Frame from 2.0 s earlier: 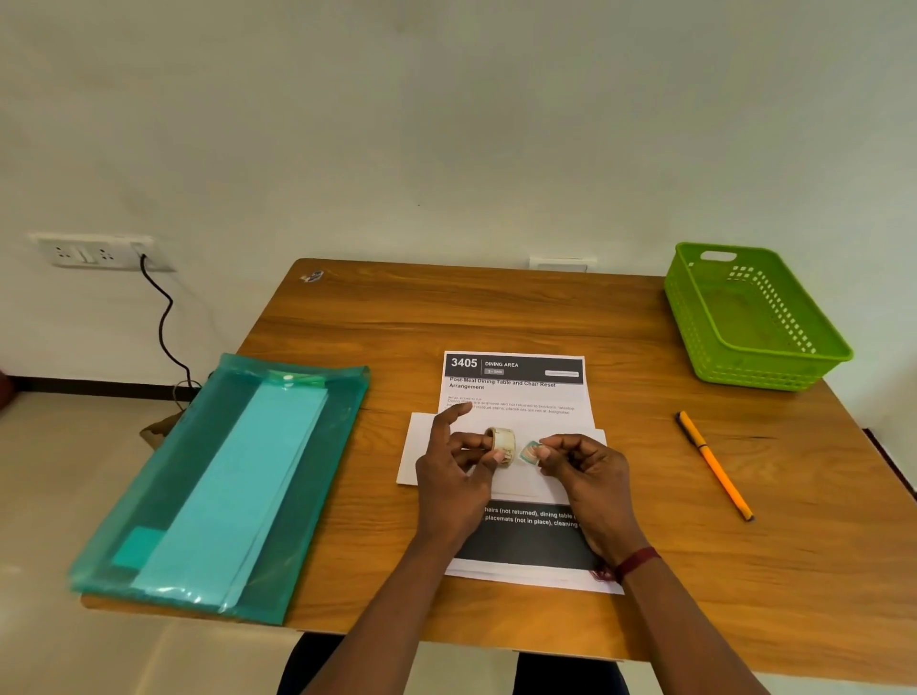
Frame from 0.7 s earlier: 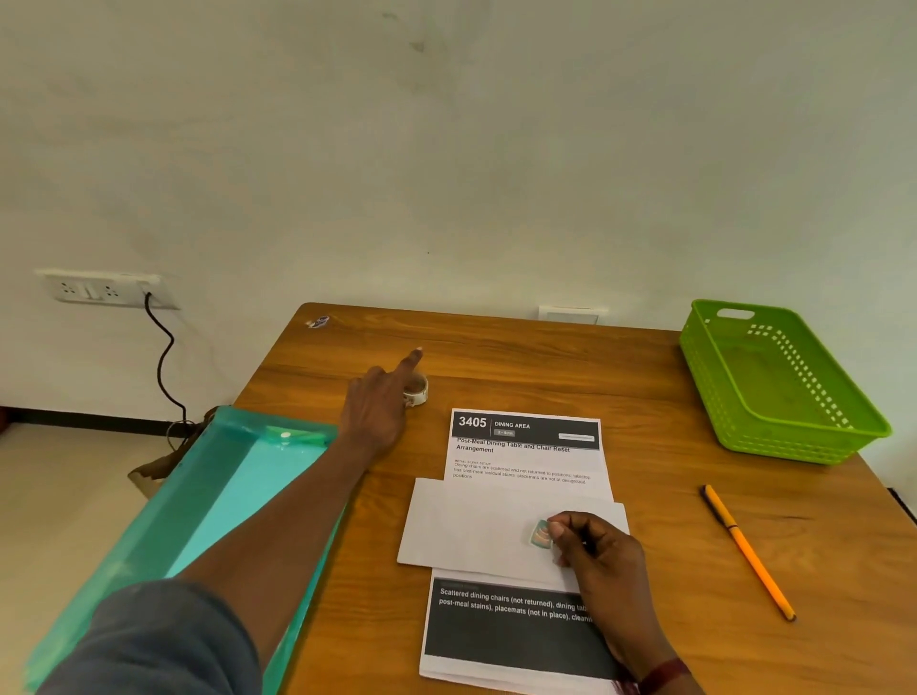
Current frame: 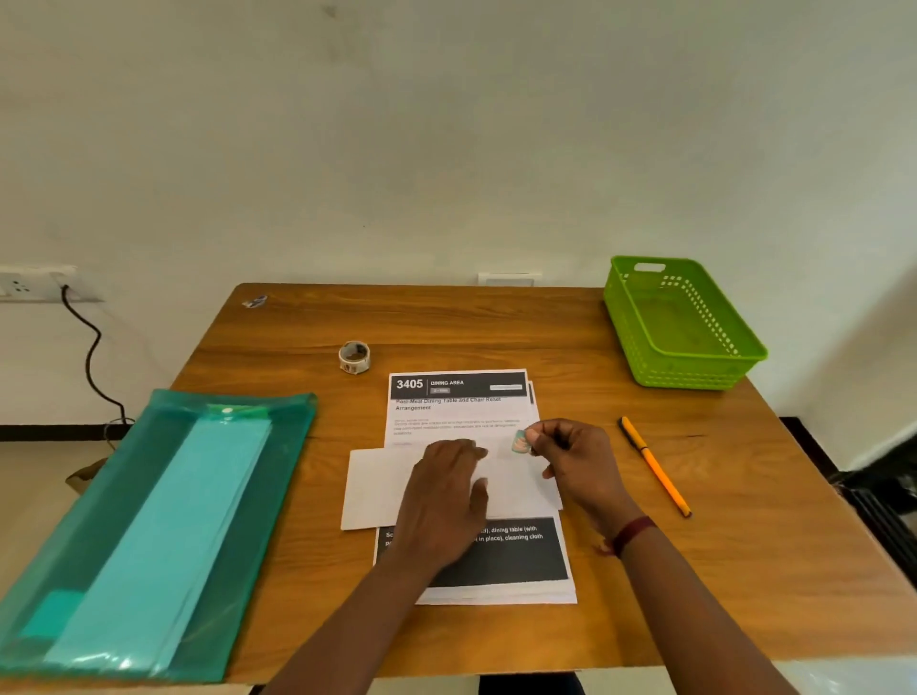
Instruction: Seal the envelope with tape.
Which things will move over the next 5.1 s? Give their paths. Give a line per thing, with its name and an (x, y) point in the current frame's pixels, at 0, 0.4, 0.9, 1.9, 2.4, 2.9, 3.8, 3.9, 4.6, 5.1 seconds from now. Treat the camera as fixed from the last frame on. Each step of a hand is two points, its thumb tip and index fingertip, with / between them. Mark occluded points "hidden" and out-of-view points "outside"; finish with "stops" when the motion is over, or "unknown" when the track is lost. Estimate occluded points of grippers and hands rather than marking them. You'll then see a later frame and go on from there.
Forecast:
small patterned piece of tape: (521, 441) (544, 449) (535, 449) (536, 445) (535, 447) (535, 448) (537, 448) (536, 448) (524, 446) (548, 444)
white envelope: (451, 484) (451, 484) (451, 484) (451, 484) (451, 484) (451, 484) (451, 484) (457, 485) (451, 486) (476, 482)
left hand: (489, 479)/(485, 449) (521, 486)/(517, 458) (530, 487)/(528, 459) (533, 491)/(529, 454) (536, 490)/(531, 452) (534, 491)/(530, 457) (505, 464)/(508, 425) (467, 463)/(466, 426) (385, 437)/(361, 439) (424, 452)/(412, 459)
right hand: (534, 433)/(527, 436) (547, 438)/(545, 439) (543, 438)/(540, 439) (539, 439)/(537, 435) (559, 463)/(546, 454) (550, 481)/(548, 463) (549, 455)/(538, 422) (521, 463)/(511, 437) (432, 503)/(434, 495) (433, 515)/(435, 503)

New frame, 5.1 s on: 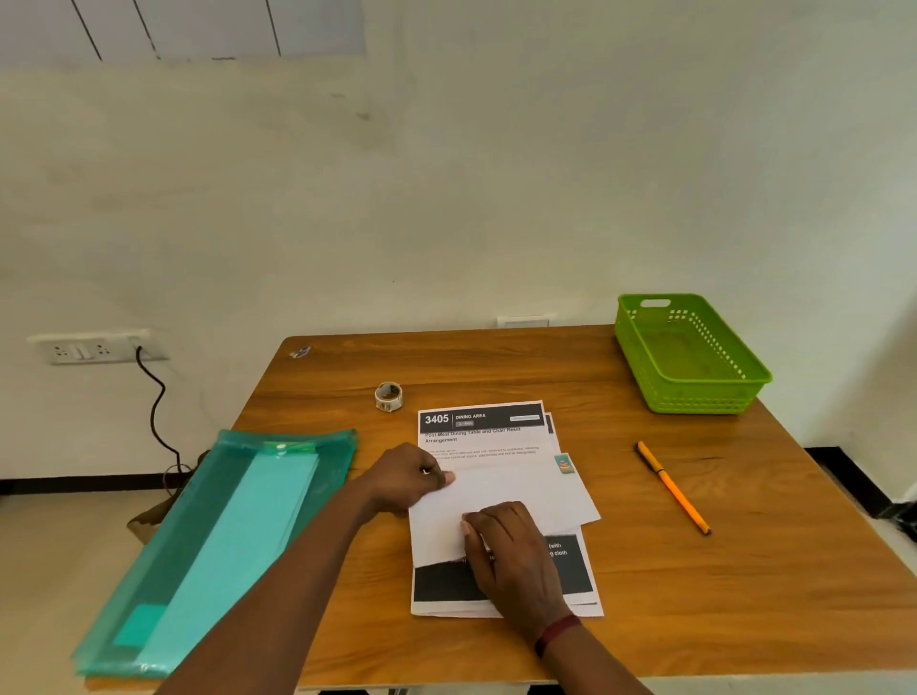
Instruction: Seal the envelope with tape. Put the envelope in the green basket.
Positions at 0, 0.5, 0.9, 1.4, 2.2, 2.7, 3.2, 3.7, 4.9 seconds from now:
small patterned piece of tape: (565, 463) (548, 338) (666, 266) (675, 300) (659, 323) hidden hidden hidden hidden
white envelope: (502, 502) (542, 410) (680, 355) (699, 344) (675, 354) (685, 360) stops
left hand: (454, 475)/(444, 482) (508, 401)/(505, 406) (668, 397)/(661, 395) (700, 377)/(677, 367) (689, 384)/(669, 349) (640, 403)/(636, 363) (499, 462)/(494, 419) (447, 482)/(434, 447) (449, 478)/(451, 389)
right hand: (465, 529)/(466, 519) (589, 455)/(566, 468) (734, 395)/(717, 406) (751, 354)/(748, 374) (724, 343)/(728, 377) (657, 384)/(664, 360) (538, 467)/(546, 426) (513, 501)/(517, 493) (540, 472)/(514, 394)

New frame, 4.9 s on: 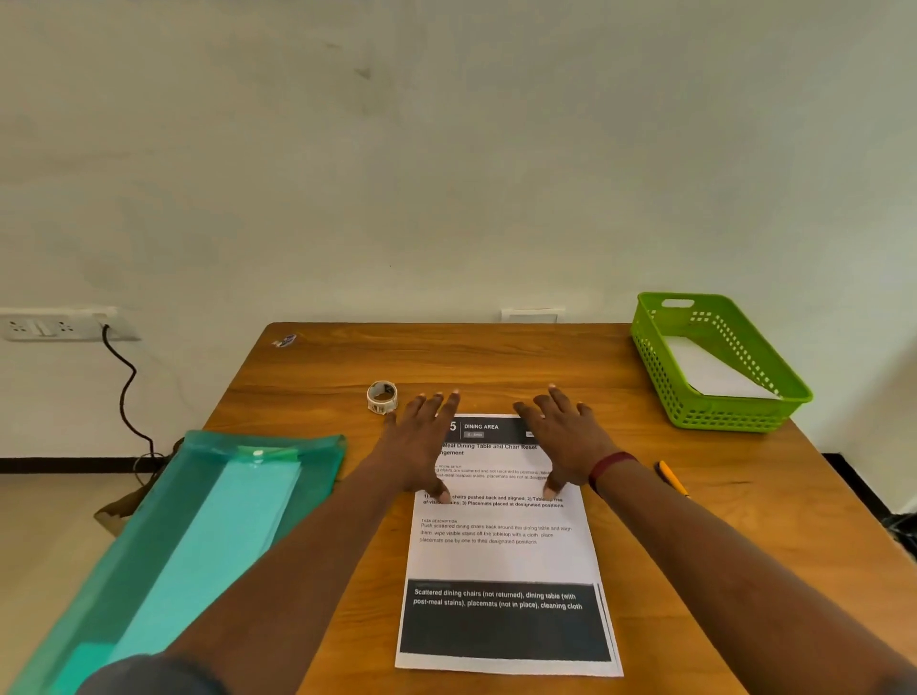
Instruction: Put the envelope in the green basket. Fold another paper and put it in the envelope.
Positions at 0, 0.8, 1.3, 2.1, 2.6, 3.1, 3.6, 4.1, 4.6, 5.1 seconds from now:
printed sheet headed 3405: (502, 527) (505, 542) (501, 549) (493, 556) (504, 549) (502, 548) (503, 544) (504, 546) (498, 548) (499, 555)
left hand: (448, 495)/(453, 394) (448, 490)/(457, 434) (474, 505)/(467, 462) (477, 510)/(471, 463) (473, 504)/(456, 455) (475, 500)/(457, 456) (478, 509)/(460, 434) (479, 512)/(459, 440) (462, 490)/(458, 463) (444, 545)/(454, 525)
right hand: (550, 491)/(523, 401) (557, 502)/(553, 459) (506, 512)/(519, 454) (485, 527)/(496, 468) (532, 504)/(548, 455) (522, 501)/(545, 462) (519, 506)/(532, 452) (518, 504)/(534, 447) (542, 485)/(550, 472) (543, 545)/(543, 534)

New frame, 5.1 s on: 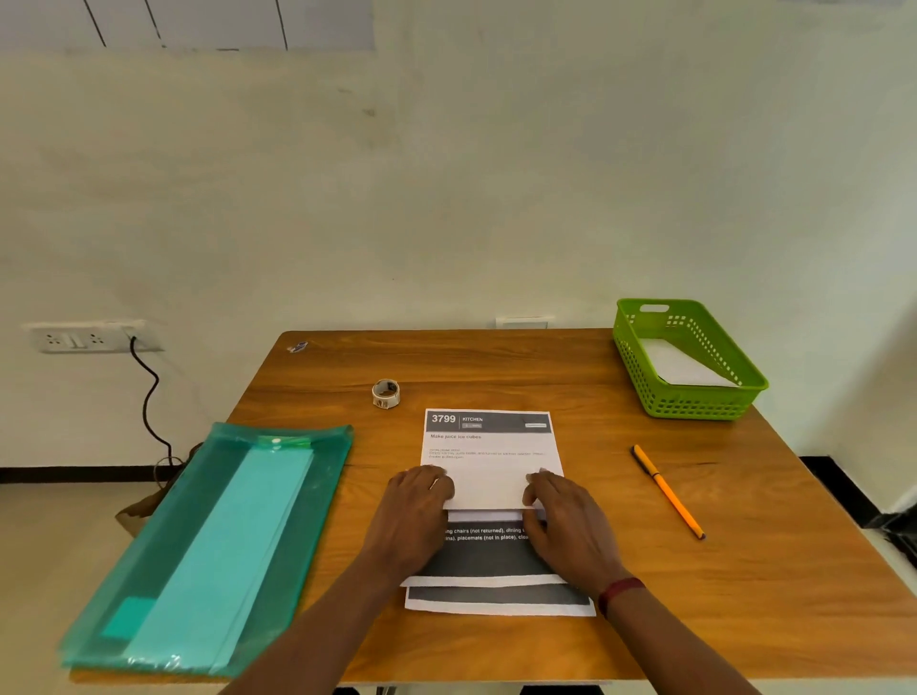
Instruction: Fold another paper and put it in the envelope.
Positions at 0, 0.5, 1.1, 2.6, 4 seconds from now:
left hand: (441, 518)/(449, 499) (463, 514)/(460, 479) (467, 517)/(459, 472) (458, 506)/(454, 459) (477, 536)/(470, 484)
right hand: (528, 514)/(527, 504) (507, 519)/(515, 492) (476, 522)/(477, 475) (511, 519)/(509, 464) (476, 529)/(484, 492)

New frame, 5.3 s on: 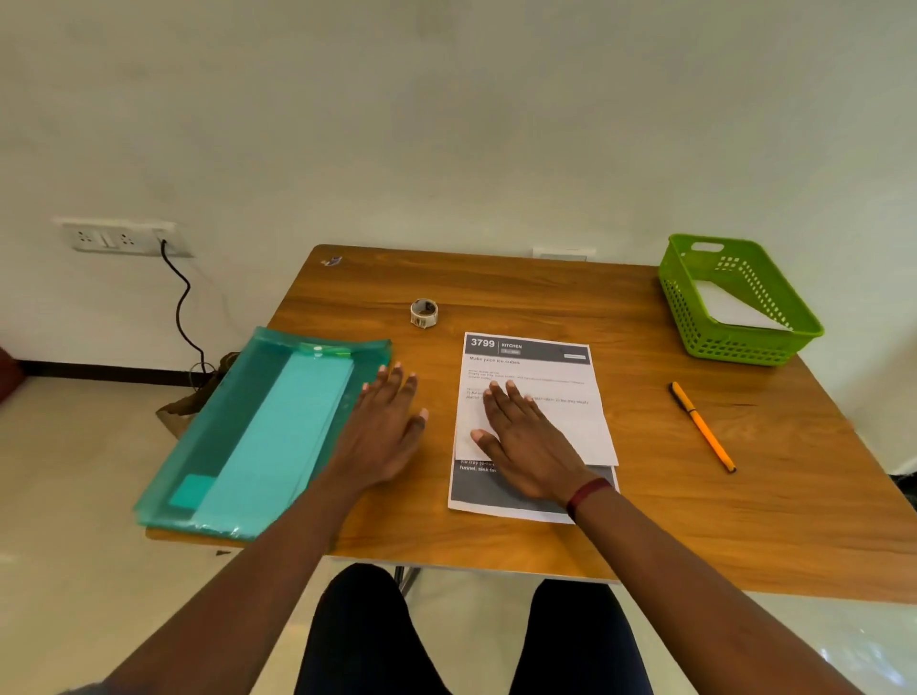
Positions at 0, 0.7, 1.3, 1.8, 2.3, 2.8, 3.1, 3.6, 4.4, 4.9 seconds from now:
white envelope with yellow flap strip: (278, 436) (278, 436) (278, 436) (278, 436) (281, 428) (278, 410) (272, 402) (253, 354) (197, 261) (275, 283)
left hand: (420, 406)/(406, 366) (256, 400)/(230, 381) (249, 406)/(221, 395) (245, 401)/(218, 393) (243, 401)/(217, 393) (244, 404)/(217, 397) (240, 398)/(210, 382) (240, 402)/(217, 382) (243, 377)/(221, 357) (318, 328)/(259, 279)
right hand: (473, 430)/(483, 387) (345, 390)/(341, 363) (331, 335)/(333, 330) (329, 339)/(335, 344) (328, 334)/(334, 340) (318, 328)/(328, 332) (320, 325)/(322, 324) (328, 277)/(315, 273) (308, 209)/(277, 191) (405, 239)/(402, 230)

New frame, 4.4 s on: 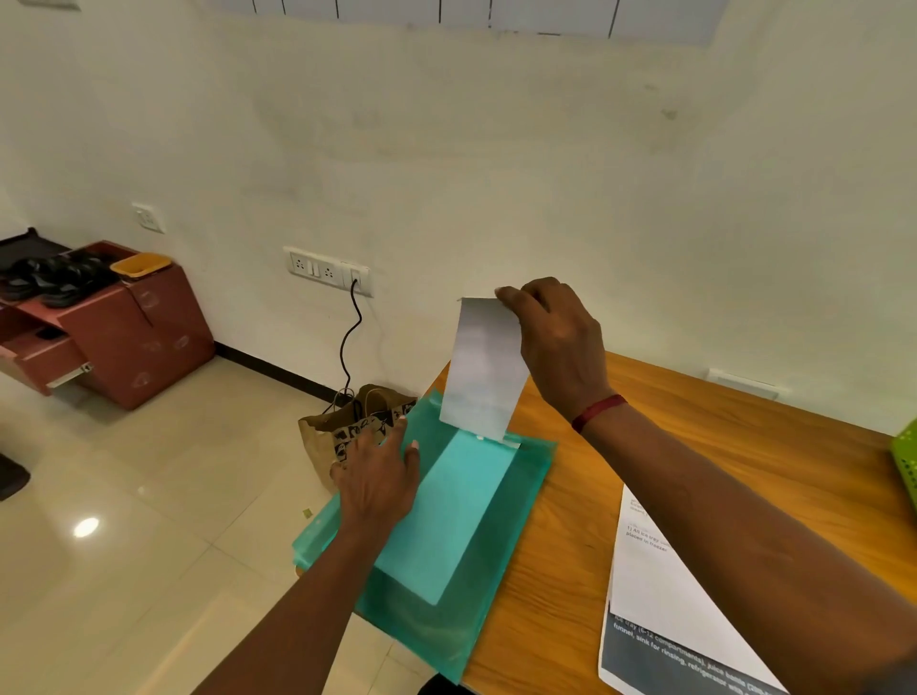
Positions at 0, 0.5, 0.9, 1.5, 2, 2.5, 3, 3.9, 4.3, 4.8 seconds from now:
white envelope with yellow flap strip: (483, 373) (540, 407) (634, 527) (674, 595) (690, 604) (738, 603) (770, 585) (762, 571) (729, 564) (646, 524)
left hand: (413, 439)/(398, 412) (508, 423)/(466, 359) (645, 572)/(615, 456) (674, 641)/(653, 530) (683, 650)/(662, 538) (692, 649)/(700, 525) (691, 602)/(696, 481) (663, 585)/(682, 475) (626, 575)/(652, 478) (588, 542)/(610, 465)
right hand: (535, 308)/(515, 288) (630, 361)/(627, 350) (723, 516)/(723, 502) (751, 606)/(763, 583) (781, 625)/(767, 615) (783, 622)/(775, 608) (801, 577)/(815, 585) (795, 574)/(777, 572) (773, 583)/(767, 608) (771, 599)/(773, 584)

